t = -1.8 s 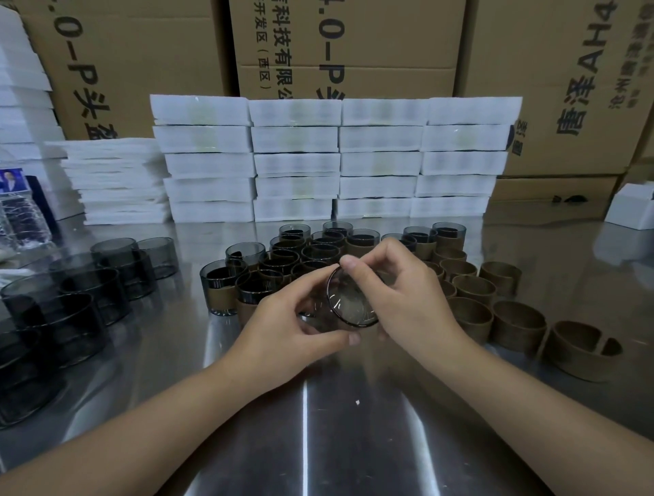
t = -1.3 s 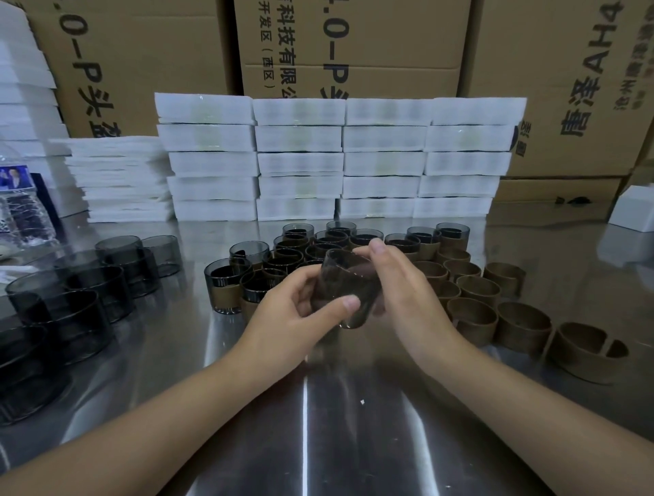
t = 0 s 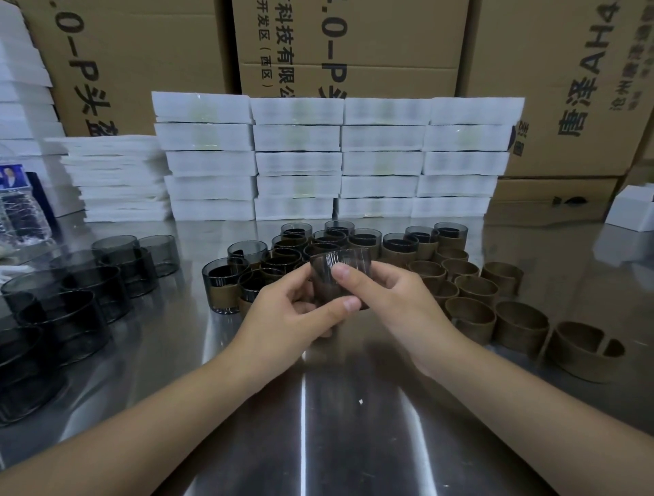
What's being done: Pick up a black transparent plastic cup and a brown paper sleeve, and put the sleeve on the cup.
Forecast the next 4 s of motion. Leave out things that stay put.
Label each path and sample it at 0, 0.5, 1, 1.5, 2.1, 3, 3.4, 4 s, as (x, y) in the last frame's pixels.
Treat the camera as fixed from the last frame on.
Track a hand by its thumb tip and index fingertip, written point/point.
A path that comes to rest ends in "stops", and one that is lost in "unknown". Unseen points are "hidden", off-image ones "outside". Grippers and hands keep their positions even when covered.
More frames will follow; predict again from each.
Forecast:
black transparent plastic cup: (340, 278) (350, 278) (349, 283) (350, 285) (355, 282) (349, 287) (350, 287) (330, 269)
left hand: (370, 304)/(355, 278) (358, 294)/(368, 266) (359, 321)/(360, 281) (359, 314)/(360, 280) (349, 299)/(370, 263) (373, 308)/(362, 279) (357, 303)/(362, 277) (308, 246)/(367, 269)
right hand: (338, 272)/(328, 277) (348, 254)/(323, 274) (322, 278)/(345, 265) (346, 272)/(345, 266) (357, 244)/(317, 276) (345, 275)/(346, 264) (346, 255)/(335, 274) (310, 307)/(324, 232)

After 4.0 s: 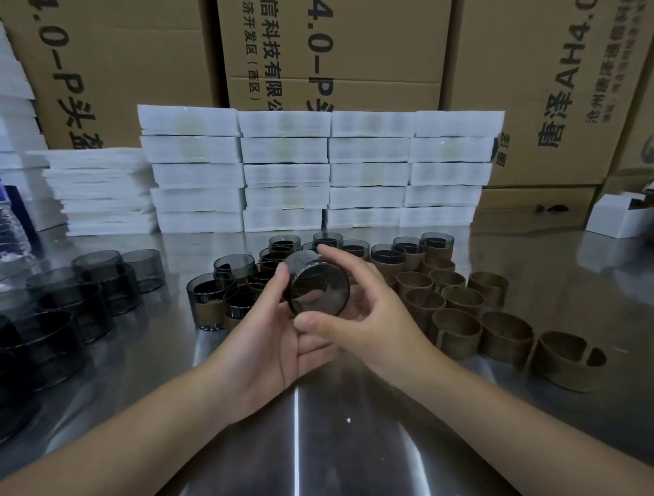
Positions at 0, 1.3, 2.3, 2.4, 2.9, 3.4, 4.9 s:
black transparent plastic cup: (316, 285) (341, 308) (339, 308) (339, 308) (331, 314) (323, 314) (308, 314)
brown paper sleeve: (456, 332) (456, 332) (456, 332) (456, 332) (456, 332) (456, 332) (312, 290)
left hand: (292, 262)/(353, 284) (316, 280)/(351, 285) (314, 285)/(352, 300) (316, 282)/(352, 296) (319, 278)/(340, 269) (335, 320)/(336, 294) (308, 267)/(332, 276)
right hand: (295, 325)/(309, 248) (308, 305)/(318, 273) (314, 296)/(312, 282) (312, 291)/(312, 282) (327, 273)/(313, 272) (338, 251)/(323, 284) (312, 323)/(317, 317)

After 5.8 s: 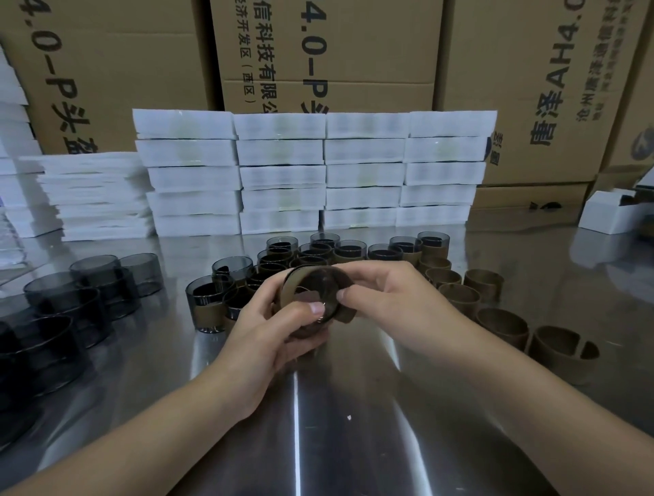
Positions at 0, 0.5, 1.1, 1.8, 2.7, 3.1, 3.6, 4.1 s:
black transparent plastic cup: (309, 304) (325, 298) (337, 300) (331, 303) (320, 305) (319, 306) (329, 315) (352, 305)
brown paper sleeve: (317, 295) (315, 297) (327, 305) (328, 312) (318, 314) (318, 312) (334, 310) (355, 311)
left hand: (317, 317)/(322, 279) (317, 293)/(326, 268) (320, 286)/(354, 282) (298, 272)/(345, 285) (288, 269)/(332, 283) (288, 270)/(330, 282) (301, 280)/(321, 274) (307, 310)/(315, 299)
right hand: (340, 296)/(313, 280) (337, 258)/(312, 287) (338, 249)/(307, 289) (341, 251)/(317, 293) (339, 257)/(337, 314) (334, 257)/(319, 298) (326, 265)/(320, 303) (328, 299)/(363, 304)

